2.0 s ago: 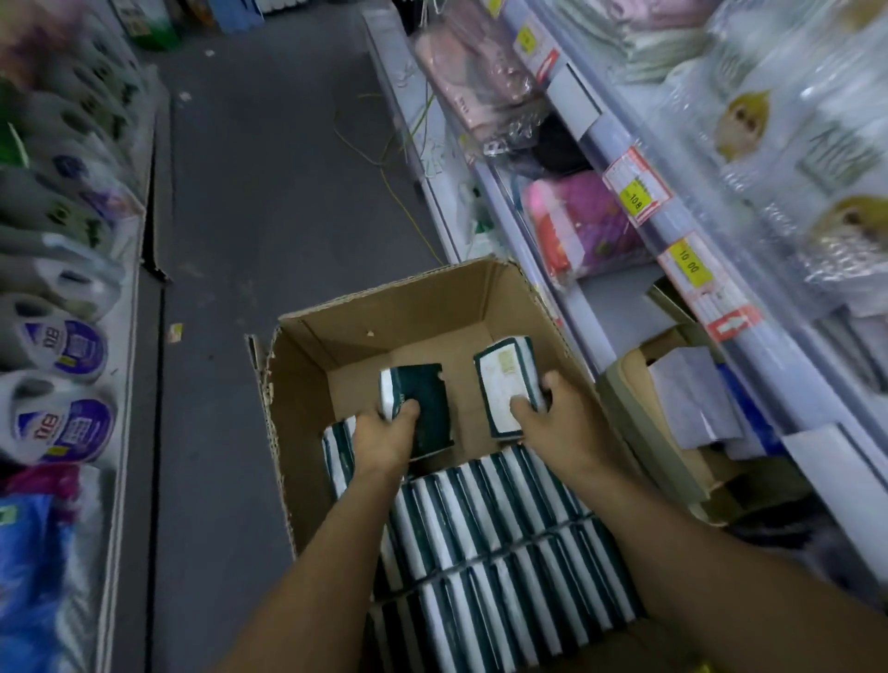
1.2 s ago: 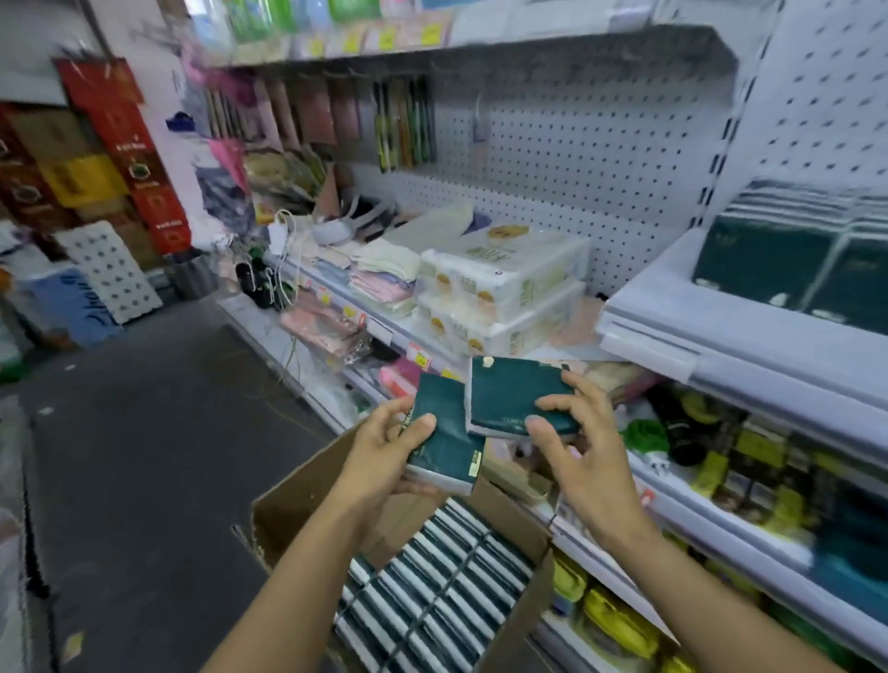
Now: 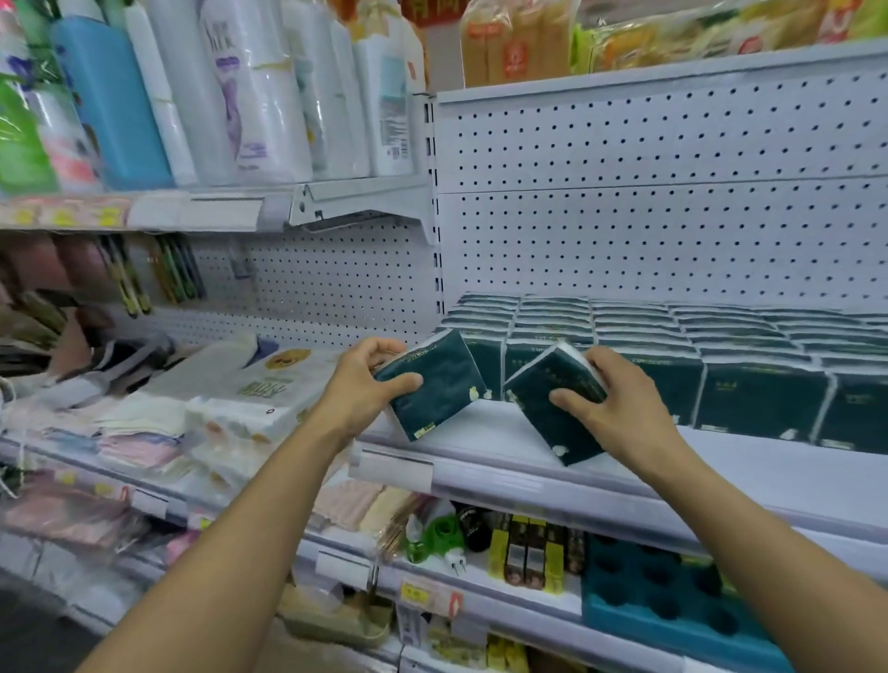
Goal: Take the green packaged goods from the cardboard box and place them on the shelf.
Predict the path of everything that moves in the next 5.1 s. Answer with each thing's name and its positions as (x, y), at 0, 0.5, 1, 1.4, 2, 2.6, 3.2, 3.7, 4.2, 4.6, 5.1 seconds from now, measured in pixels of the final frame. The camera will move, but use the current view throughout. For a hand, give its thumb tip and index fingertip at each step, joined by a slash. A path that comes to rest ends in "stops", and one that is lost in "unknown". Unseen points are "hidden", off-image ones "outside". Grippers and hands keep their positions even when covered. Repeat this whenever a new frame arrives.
green tissue pack: (431, 383) (460, 380) stops
green tissue pack: (559, 404) (598, 385) (577, 398) (552, 392) (537, 383) stops
left hand: (419, 380)/(405, 355) (450, 369)/(454, 350) (449, 358)/(446, 329) (410, 368)/(396, 330) (413, 376)/(394, 335) (414, 401)/(384, 350) outside/(232, 647) outside outside outside outside
right hand: (553, 392)/(571, 376) (586, 372)/(602, 347) (553, 389)/(570, 354) (538, 382)/(542, 352) (531, 387)/(538, 350) (499, 396)/(511, 356) (322, 632)/(317, 595) outside outside outside outside

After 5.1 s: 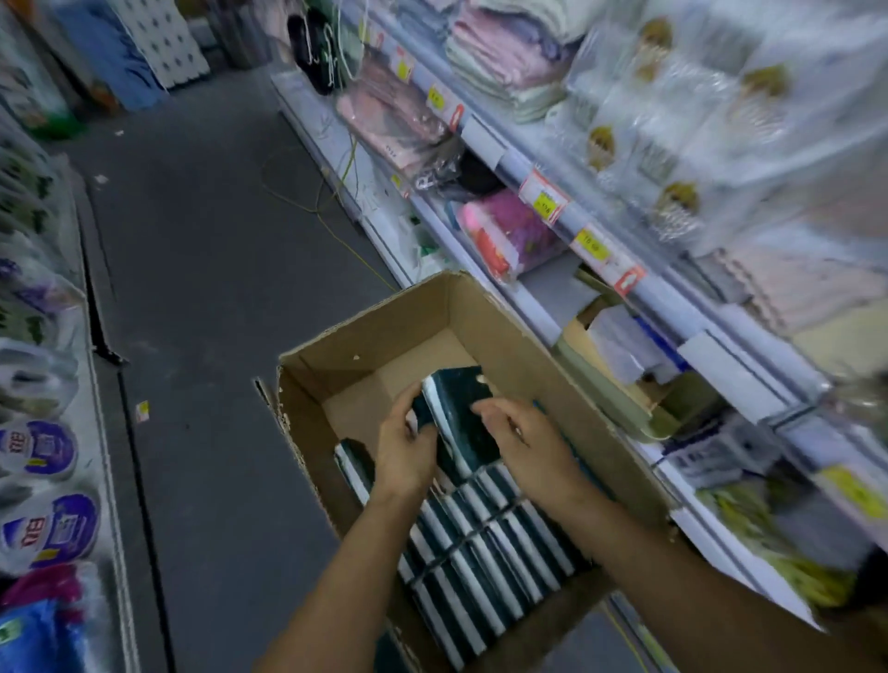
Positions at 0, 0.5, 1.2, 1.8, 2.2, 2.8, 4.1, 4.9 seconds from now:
green tissue pack: (469, 416) outside hidden hidden hidden hidden hidden hidden
green tissue pack: (440, 427) outside hidden hidden hidden hidden hidden hidden
left hand: (432, 421)/(440, 375) (839, 662)/outside unknown
right hand: (480, 411)/(468, 406) outside unknown

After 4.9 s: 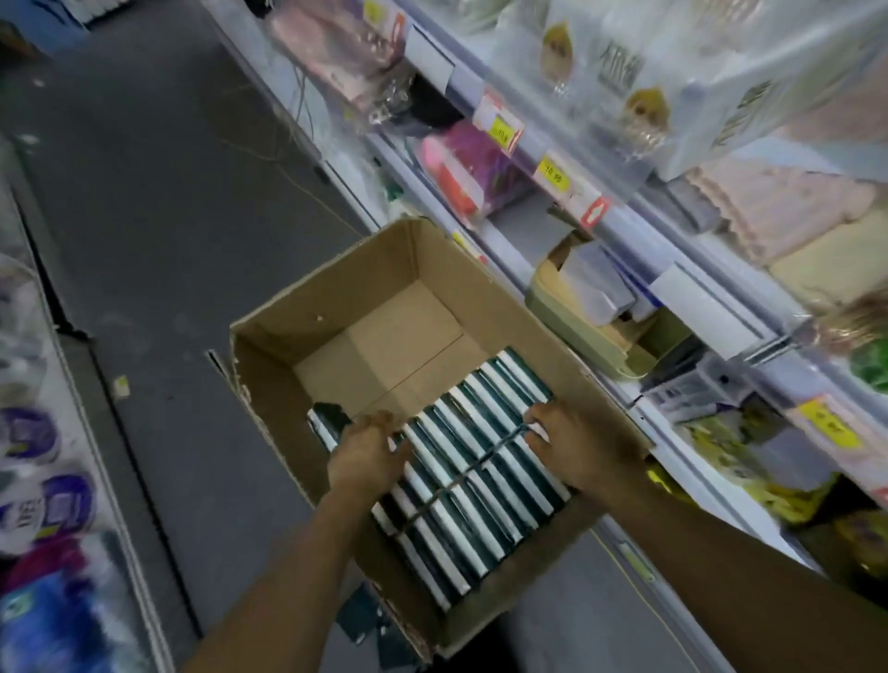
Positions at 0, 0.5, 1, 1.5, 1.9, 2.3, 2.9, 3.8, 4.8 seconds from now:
green tissue pack: (524, 377) (515, 374) (523, 366) outside hidden hidden hidden hidden hidden
green tissue pack: (329, 425) (349, 420) (390, 390) (740, 601) hidden hidden hidden hidden hidden
left hand: (409, 431)/(392, 419) (353, 424)/(326, 397) (380, 372)/(364, 339) (702, 538)/(773, 508) unknown
right hand: (531, 428)/(533, 426) (535, 430)/(532, 419) (553, 391)/(554, 388) outside unknown

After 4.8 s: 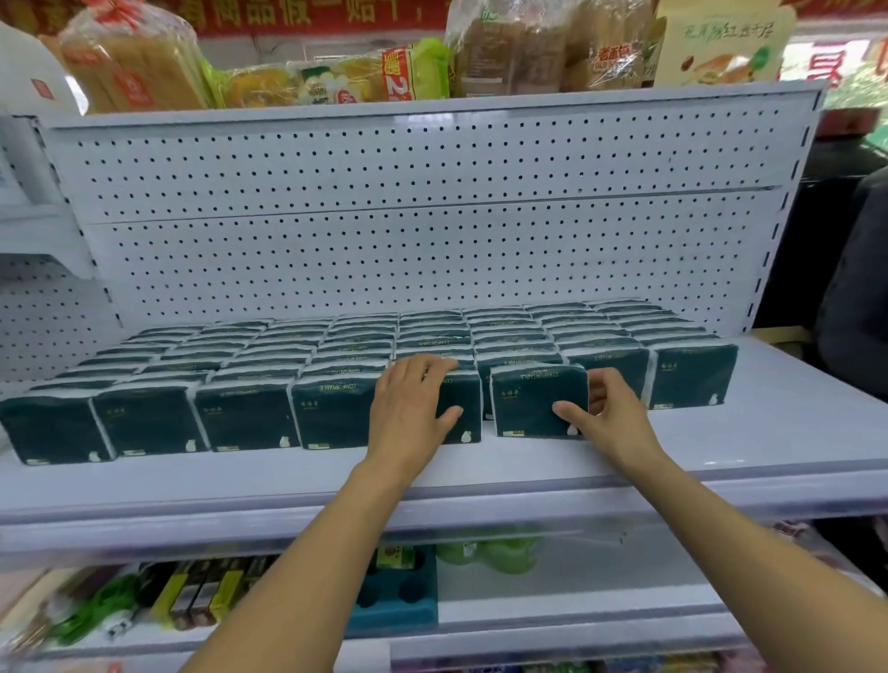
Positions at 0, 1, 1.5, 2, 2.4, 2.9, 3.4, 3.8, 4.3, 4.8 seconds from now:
green tissue pack: hidden hidden hidden hidden outside outside outside outside outside (390, 589)
green tissue pack: hidden hidden hidden hidden outside outside outside outside outside (295, 606)
left hand: (458, 405)/(451, 364) (444, 462)/(413, 394) outside/(64, 661) outside outside outside outside outside outside (325, 606)/(312, 548)
right hand: (556, 402)/(580, 389) (531, 453)/(541, 393) outside/(175, 624) outside outside outside outside outside outside (420, 548)/(430, 581)

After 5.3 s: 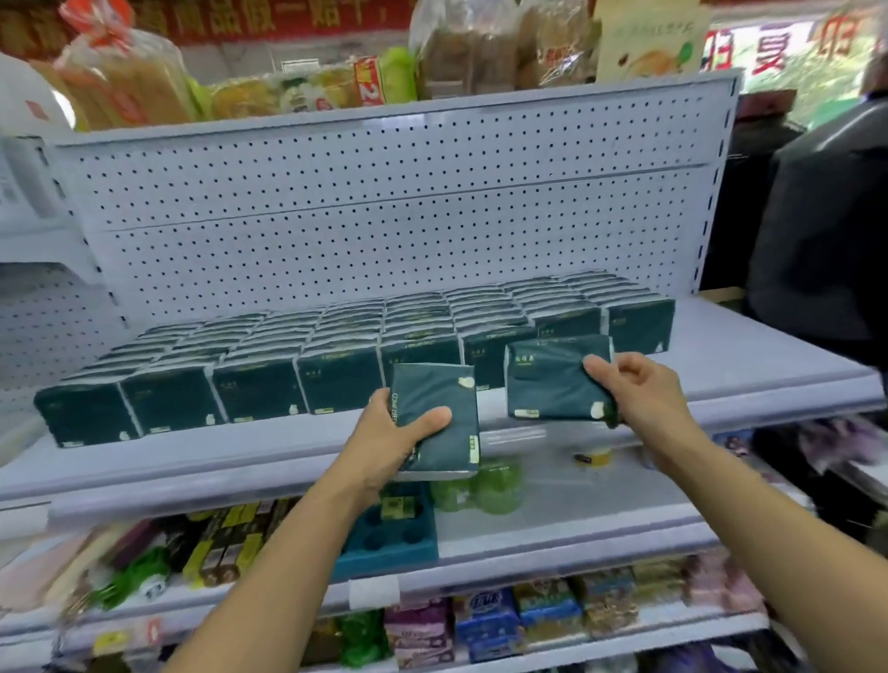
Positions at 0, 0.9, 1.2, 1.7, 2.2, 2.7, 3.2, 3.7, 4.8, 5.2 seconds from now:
green tissue pack: (559, 379) (578, 344) (578, 344) (578, 344) (578, 344) (578, 344) (578, 344) (578, 344) hidden hidden
green tissue pack: (436, 419) (539, 387) (601, 375) (670, 343) (649, 338) (647, 337) (663, 326) hidden hidden hidden
left hand: (454, 411)/(423, 392) (531, 367)/(527, 353) (589, 343)/(585, 341) (606, 352)/(596, 311) (586, 375)/(584, 318) (581, 363)/(582, 312) (603, 345)/(584, 301) (388, 505)/(335, 456) outside outside
right hand: (583, 358)/(593, 381) (621, 324)/(635, 316) (612, 358)/(602, 328) (687, 336)/(694, 317) (670, 333)/(669, 312) (666, 335)/(668, 310) (664, 330)/(667, 298) (431, 486)/(412, 432) outside outside

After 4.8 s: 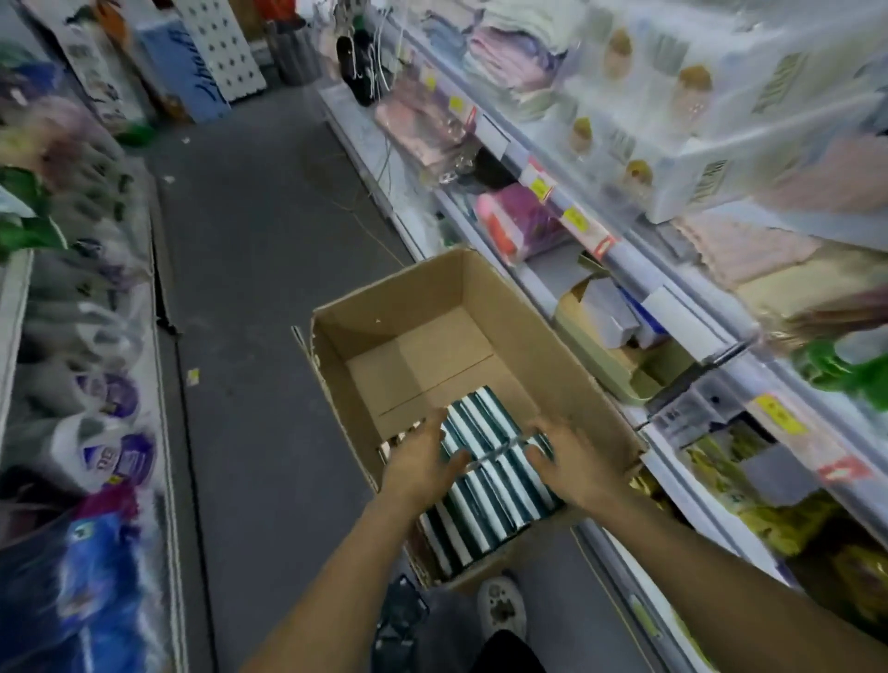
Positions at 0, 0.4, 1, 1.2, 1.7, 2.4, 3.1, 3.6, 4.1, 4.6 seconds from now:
green tissue pack: (494, 413) (494, 413) (504, 393) (500, 383) (563, 381) outside outside hidden outside outside
green tissue pack: (476, 422) (476, 422) (484, 405) (474, 392) (498, 392) outside outside outside hidden hidden
left hand: (467, 447)/(446, 403) (478, 411)/(458, 407) (489, 396)/(477, 410) (477, 371)/(478, 383) (537, 349)/(533, 352) outside outside unknown
right hand: (527, 443)/(522, 427) (497, 422)/(505, 411) (503, 405)/(507, 410) (508, 374)/(508, 385) (574, 345)/(576, 337) unknown

